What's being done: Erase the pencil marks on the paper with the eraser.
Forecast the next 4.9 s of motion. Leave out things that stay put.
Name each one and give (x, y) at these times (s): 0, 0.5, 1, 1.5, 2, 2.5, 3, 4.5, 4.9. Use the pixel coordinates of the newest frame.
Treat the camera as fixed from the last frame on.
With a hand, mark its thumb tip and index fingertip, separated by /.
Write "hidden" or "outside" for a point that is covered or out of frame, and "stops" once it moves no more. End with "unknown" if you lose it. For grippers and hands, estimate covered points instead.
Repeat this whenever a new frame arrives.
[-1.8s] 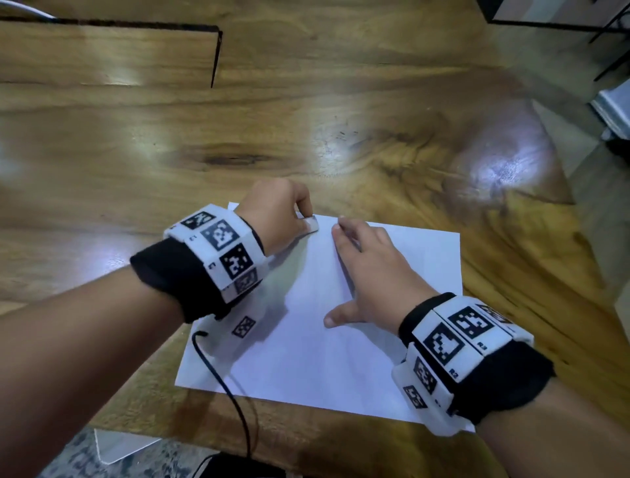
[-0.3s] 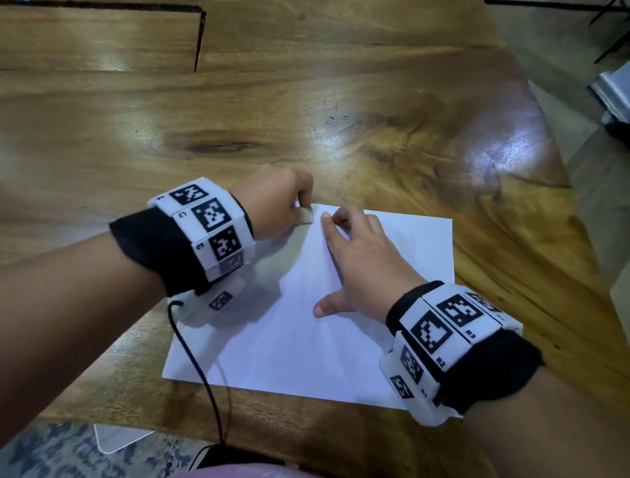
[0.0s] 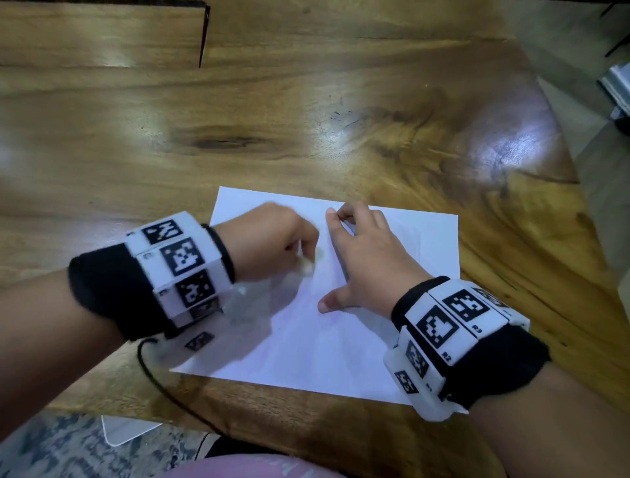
small white eraser: (306, 265) (305, 287) (303, 323) (295, 331) (286, 344) (283, 364) (270, 351) (269, 319) (275, 322)
left hand: (311, 257)/(310, 256) (305, 281)/(304, 283) (306, 319)/(301, 325) (299, 323)/(293, 328) (292, 336)/(288, 340) (291, 355)/(290, 363) (272, 340)/(266, 348) (273, 313)/(271, 317) (279, 310)/(282, 314)
right hand: (311, 309)/(323, 206) (326, 317)/(331, 214) (328, 323)/(340, 213) (324, 326)/(340, 214) (317, 331)/(339, 214) stops

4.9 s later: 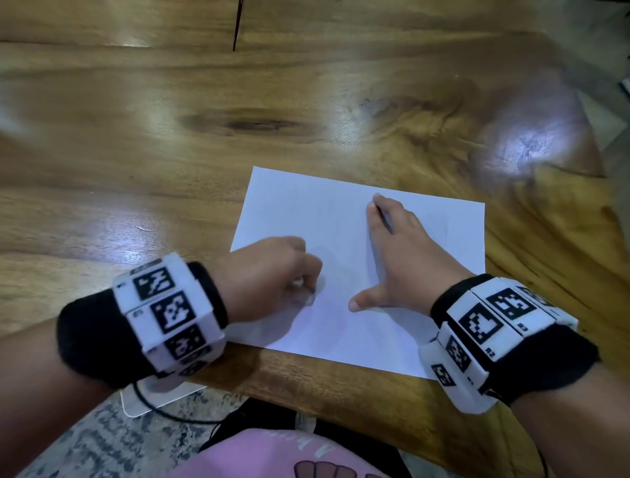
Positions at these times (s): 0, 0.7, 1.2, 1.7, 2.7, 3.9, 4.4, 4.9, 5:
small white eraser: (307, 297) (329, 277) (345, 248) (333, 301) (329, 280) (332, 203) (321, 233) (320, 211) (313, 260)
white sheet of paper: (355, 272) (355, 272) (355, 272) (355, 272) (351, 272) (319, 275) stops
left hand: (311, 285)/(314, 290) (338, 272)/(332, 273) (350, 238)/(354, 236) (338, 293)/(340, 291) (319, 271)/(333, 270) (337, 199)/(333, 192) (318, 225)/(315, 233) (321, 207)/(316, 207) (315, 251)/(309, 252)
right hand: (343, 308)/(370, 198) (344, 310)/(371, 199) (343, 309)/(370, 198) (344, 307)/(371, 196) (368, 312)/(399, 202) (332, 286)/(350, 192) stops

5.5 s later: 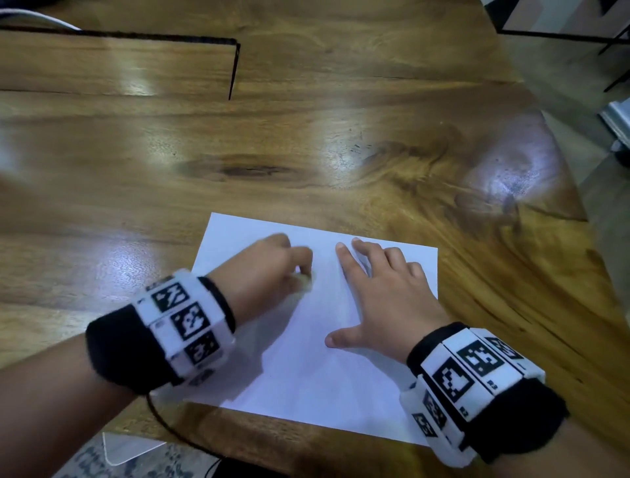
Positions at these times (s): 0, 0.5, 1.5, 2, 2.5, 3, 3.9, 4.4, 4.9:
small white eraser: (303, 283) (303, 321) (281, 233) (282, 234) (275, 281) (292, 298) (328, 236) (334, 280) (330, 316)
left hand: (310, 275)/(312, 272) (305, 319)/(301, 321) (286, 232)/(282, 231) (285, 233)/(281, 231) (276, 277)/(276, 281) (294, 295)/(292, 295) (334, 230)/(331, 228) (333, 272)/(333, 276) (336, 308)/(332, 306)
right hand: (319, 336)/(336, 234) (320, 337)/(338, 236) (297, 327)/(306, 234) (299, 325)/(307, 234) (299, 325)/(307, 233) (298, 326)/(320, 228) (330, 338)/(351, 235) stops

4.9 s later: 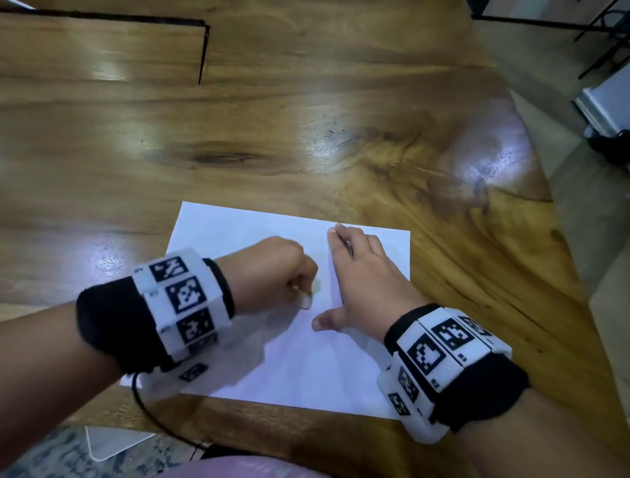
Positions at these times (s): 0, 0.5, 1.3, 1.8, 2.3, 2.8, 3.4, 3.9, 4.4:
small white eraser: (304, 301) (308, 308) (303, 317) (279, 325) (277, 360) (272, 358) (303, 298) (300, 354) (284, 364)
left hand: (310, 293)/(306, 291) (312, 293)/(310, 292) (306, 310)/(301, 311) (285, 320)/(271, 327) (279, 361)/(274, 367) (274, 355)/(267, 362) (306, 293)/(302, 294) (308, 348)/(297, 356) (279, 356)/(278, 362)
right hand: (305, 322)/(327, 221) (314, 343)/(328, 224) (316, 350)/(329, 227) (314, 346)/(326, 226) (312, 347)/(326, 225) (311, 346)/(326, 226) (326, 382)/(342, 252) (327, 384)/(341, 253) (319, 376)/(340, 251)

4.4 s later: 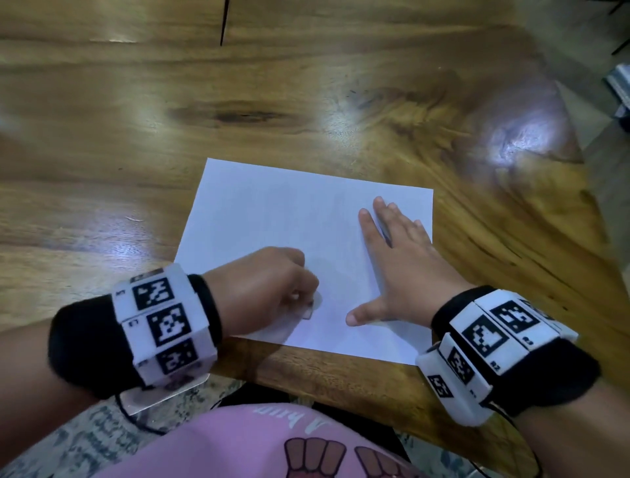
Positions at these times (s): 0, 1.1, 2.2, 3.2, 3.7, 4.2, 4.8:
small white eraser: (306, 310) (299, 265) (292, 312) (342, 306) (334, 288) (315, 321) (337, 236)
left hand: (302, 303)/(301, 308) (305, 260)/(304, 254) (291, 314)/(290, 317) (338, 299)/(336, 308) (324, 288)/(327, 289) (318, 315)/(322, 312) (342, 226)/(335, 225)
right hand: (340, 323)/(362, 206) (324, 327)/(347, 216) (329, 337)/(348, 217) (334, 347)/(348, 218) (334, 346)/(347, 216) (342, 311)/(367, 199) (340, 302)/(354, 195)

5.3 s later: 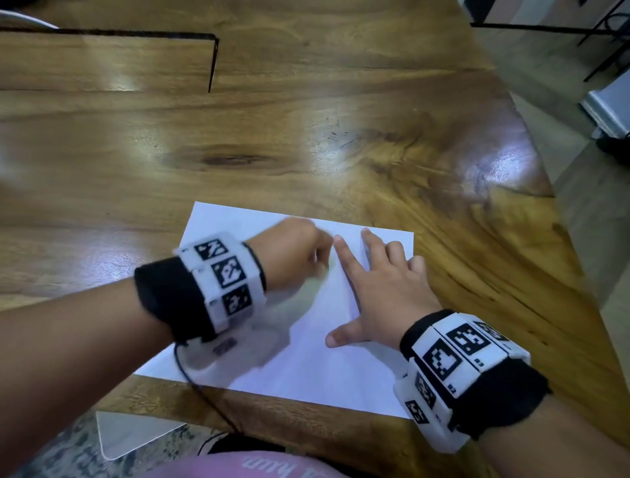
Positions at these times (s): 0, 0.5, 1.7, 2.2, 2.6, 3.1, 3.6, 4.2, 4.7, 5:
small white eraser: (321, 270) (324, 240) (324, 294) (297, 315) (327, 240) (335, 251) (321, 276) (301, 292) (322, 286) (327, 279)
white sheet of paper: (289, 306) (289, 306) (289, 306) (289, 306) (289, 306) (289, 306) (278, 317) (278, 315) (275, 301) (275, 301)
left hand: (322, 261)/(323, 260) (324, 236)/(325, 233) (326, 283)/(322, 288) (301, 313)/(301, 308) (333, 236)/(329, 230) (332, 249)/(331, 246) (327, 270)/(327, 261) (295, 286)/(304, 285) (329, 279)/(327, 270) (334, 278)/(328, 274)
right hand: (323, 341)/(334, 235) (324, 341)/(336, 236) (323, 342)/(335, 235) (351, 348)/(374, 240) (336, 340)/(360, 235) (338, 340)/(361, 238) (339, 350)/(359, 242) (329, 338)/(361, 241) (325, 346)/(355, 241) (326, 357)/(355, 242)

